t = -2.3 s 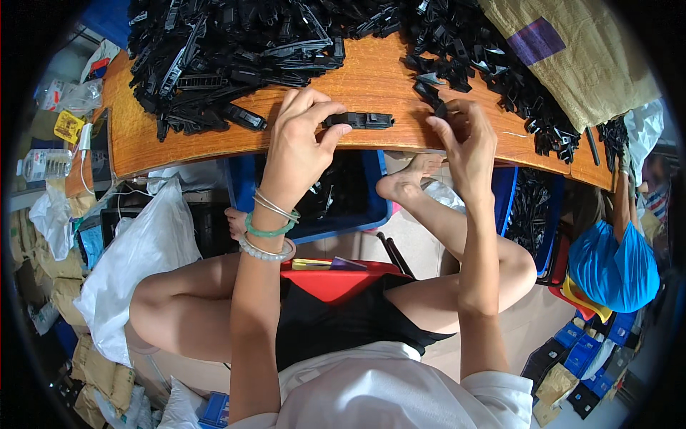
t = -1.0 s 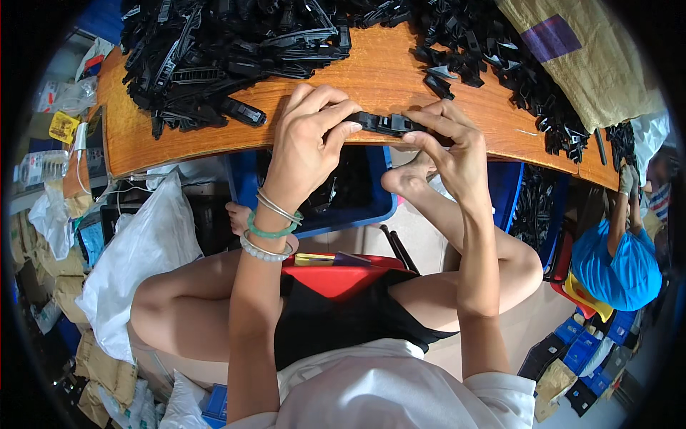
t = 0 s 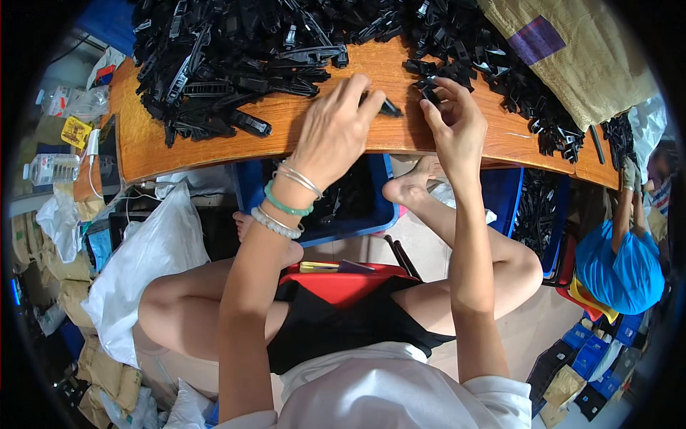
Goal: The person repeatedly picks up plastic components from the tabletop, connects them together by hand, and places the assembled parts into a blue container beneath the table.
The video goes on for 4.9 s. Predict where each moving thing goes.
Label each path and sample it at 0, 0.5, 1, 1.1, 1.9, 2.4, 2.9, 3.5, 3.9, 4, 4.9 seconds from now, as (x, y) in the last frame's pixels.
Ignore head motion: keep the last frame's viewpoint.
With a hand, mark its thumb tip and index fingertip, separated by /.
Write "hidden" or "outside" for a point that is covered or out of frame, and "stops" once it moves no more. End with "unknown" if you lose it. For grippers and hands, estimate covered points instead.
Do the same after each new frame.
long black plastic base: (379, 104) (372, 119) (365, 135) (352, 183) hidden hidden hidden hidden hidden hidden hidden
small black plastic clip: (430, 94) (423, 113) (387, 137) hidden hidden hidden hidden hidden hidden hidden hidden
long black plastic base: (315, 55) (315, 55) (315, 55) (315, 55) (384, 109) (385, 116) (386, 124) (382, 126) hidden hidden hidden
small black plastic clip: hidden hidden hidden hidden hidden hidden (491, 96) (404, 131) hidden hidden hidden
small black plastic clip: hidden hidden hidden hidden (429, 87) (441, 93) (439, 96) (439, 96) (439, 96) (438, 95) (399, 118)
long black plastic base: hidden hidden hidden hidden hidden hidden hidden hidden hidden (291, 84) (366, 118)
left hand: (369, 112)/(377, 93) (365, 130)/(364, 106) (374, 140)/(368, 109) (357, 101)/(346, 70) (394, 97)/(383, 91) unknown
right hand: (424, 104)/(436, 89) (429, 126)/(429, 110) (398, 147)/(388, 130) (409, 139)/(398, 121) (444, 96)/(443, 84) (454, 105)/(457, 94) (481, 98)/(481, 87) (409, 142)/(407, 120) (435, 146)/(425, 129) (446, 124)/(439, 106) (402, 132)/(400, 113)

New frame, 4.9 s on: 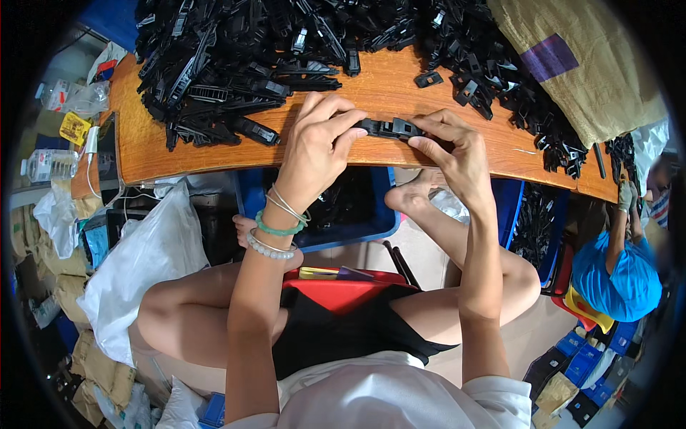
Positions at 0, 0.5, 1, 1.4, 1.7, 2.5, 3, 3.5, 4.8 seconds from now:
long black plastic base: (373, 128) (348, 206) hidden hidden hidden hidden hidden hidden hidden
long black plastic base: hidden (325, 81) (349, 125) (369, 128) (369, 131) (372, 132) hidden hidden hidden
small black plastic clip: (428, 78) (428, 78) (422, 92) (428, 113) (392, 129) (394, 133) hidden hidden hidden
long black plastic base: hidden hidden hidden (296, 82) (296, 82) (296, 82) (313, 72) (358, 109) (387, 130)
small black plastic clip: hidden hidden hidden hidden hidden hidden (466, 91) (445, 92) (408, 143)
left hand: (360, 132)/(361, 116) (333, 95)/(330, 84) (378, 148)/(365, 139) (351, 138)/(352, 121) (355, 139)/(363, 122) (361, 140)/(370, 123) (305, 86)/(306, 67) (354, 108)/(364, 90) (357, 136)/(380, 109)
right hand: (409, 144)/(408, 124) (419, 134)/(410, 112) (414, 94)/(415, 74) (429, 123)/(435, 111) (400, 141)/(397, 122) (405, 146)/(401, 128) (465, 93)/(473, 92) (454, 100)/(450, 82) (409, 162)/(418, 148)

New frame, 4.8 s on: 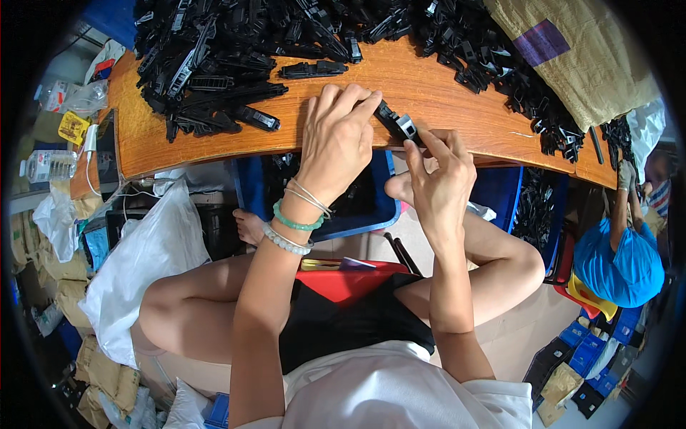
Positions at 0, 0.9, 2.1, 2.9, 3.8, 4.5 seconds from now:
long black plastic base: (312, 70) (330, 66) (380, 116) hidden hidden hidden
small black plastic clip: hidden hidden hidden (470, 74) (414, 119) hidden
left hand: (358, 122)/(379, 95) (335, 78)/(326, 69) (370, 130)/(367, 113) (349, 56)/(358, 38) (377, 114)/(386, 91) (354, 92)/(377, 70)
right hand: (410, 147)/(418, 133) (421, 160)/(424, 145) (419, 129)/(416, 110) (454, 75)/(459, 66) (415, 132)/(420, 114) (474, 95)/(479, 88)

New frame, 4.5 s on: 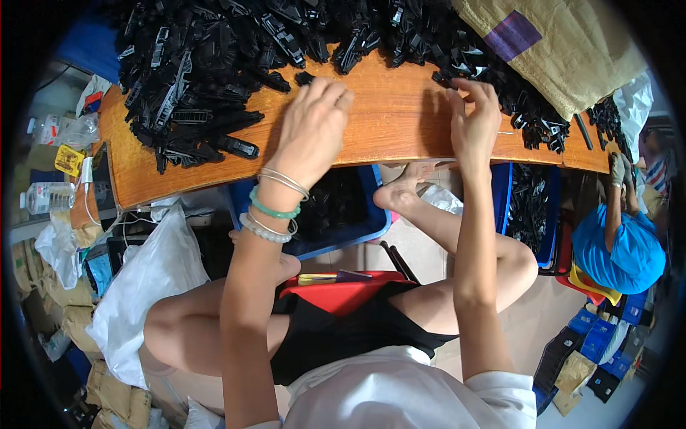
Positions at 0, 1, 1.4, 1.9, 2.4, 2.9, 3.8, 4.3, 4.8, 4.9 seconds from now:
long black plastic base: (308, 82) (352, 115) (356, 127) (362, 132) (365, 127) (366, 130) hidden hidden hidden hidden
small black plastic clip: (446, 80) (372, 123) (377, 135) (396, 145) (396, 134) (400, 137) hidden hidden hidden hidden
bunch of black plastic parts: hidden hidden hidden hidden hidden hidden (417, 34) (401, 61) (399, 89) (399, 89)
left hand: (328, 110)/(348, 86) (336, 118)/(346, 99) (338, 128)/(355, 112) (339, 131)/(362, 114) (340, 133)/(361, 115) (344, 132)/(363, 116) (342, 94)/(341, 65) (350, 90)/(347, 62) (376, 121)/(370, 88) (430, 133)/(439, 100)
right hand: (449, 98)/(453, 90) (371, 140)/(379, 121) (376, 151)/(385, 133) (396, 159)/(405, 144) (398, 150)/(404, 135) (408, 152)/(405, 132) (411, 128)/(409, 106) (396, 52)/(412, 41) (470, 81)/(484, 63) (531, 108)/(536, 96)

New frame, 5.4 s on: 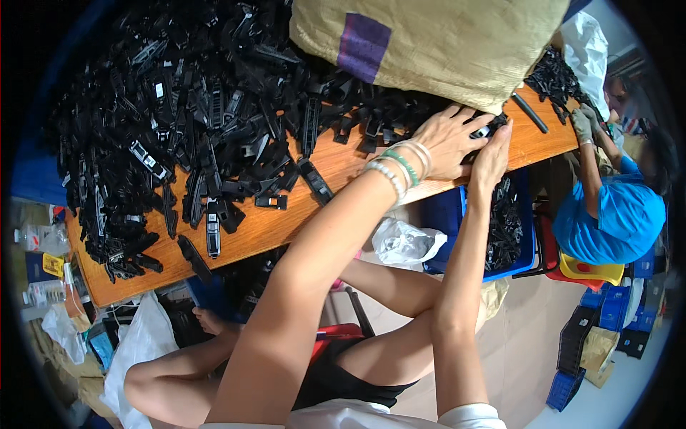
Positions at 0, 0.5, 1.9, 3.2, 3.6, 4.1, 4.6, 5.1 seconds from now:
bunch of small black plastic clips: (485, 131) (462, 120) (444, 134) (444, 134) (444, 134) (444, 134) hidden hidden
long black plastic base: (194, 258) (194, 258) (225, 249) (224, 260) (244, 240) (237, 248) hidden hidden
small black plastic clip: hidden hidden (486, 147) (474, 142) (293, 222) (261, 245) hidden hidden
long black plastic base: (213, 227) (213, 227) (213, 227) (213, 227) (213, 227) (213, 227) (209, 230) (202, 250)
small black plastic clip: hidden hidden hidden hidden (268, 210) (268, 210) (267, 212) (249, 236)
left hand: (470, 162)/(489, 136) (441, 155)/(447, 145) (226, 261)/(219, 231) (215, 266)/(209, 255) (237, 245)/(231, 232) (235, 251)/(232, 236) (221, 223)/(218, 204) (218, 240)/(216, 227)
right hand: (503, 129)/(506, 120) (476, 105)/(474, 104) (473, 142)/(487, 135) (470, 145)/(477, 133) (303, 237)/(300, 209) (271, 259)/(263, 235) (269, 228)/(264, 209) (254, 252)/(253, 233)

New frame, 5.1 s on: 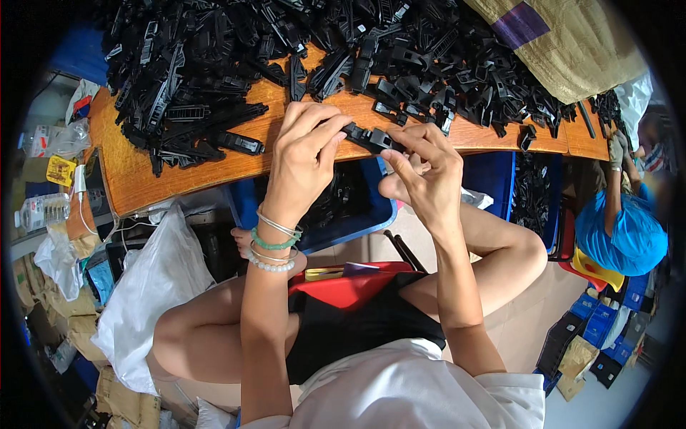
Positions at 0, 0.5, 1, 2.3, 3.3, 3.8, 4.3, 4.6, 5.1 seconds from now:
long black plastic base: (362, 64) (362, 64) (329, 125) (347, 133) hidden hidden hidden hidden hidden
small black plastic clip: (389, 113) (389, 113) (379, 105) (366, 144) hidden hidden hidden hidden hidden
long black plastic base: hidden hidden hidden hidden hidden (343, 78) (338, 143) (334, 157) hidden
small black plastic clip: hidden hidden hidden (418, 115) (381, 132) (383, 129) (377, 142) (362, 158) hidden
small black plastic clip: hidden hidden hidden hidden hidden hidden (443, 119) (443, 119) (460, 112)
left hand: (341, 135)/(348, 120) (355, 85)/(341, 75) (336, 129)/(316, 137) (322, 142)/(343, 121) (351, 69)/(338, 63) (343, 100)/(330, 74) (339, 154)/(339, 132) (350, 165)/(346, 131) (442, 123)/(433, 119)
right hand: (380, 157)/(386, 137) (388, 148)/(392, 137) (378, 121)/(384, 111) (371, 163)/(379, 144) (376, 142)/(390, 123) (380, 143)/(392, 123) (388, 158)/(388, 134) (376, 173)/(371, 148) (466, 124)/(472, 109)

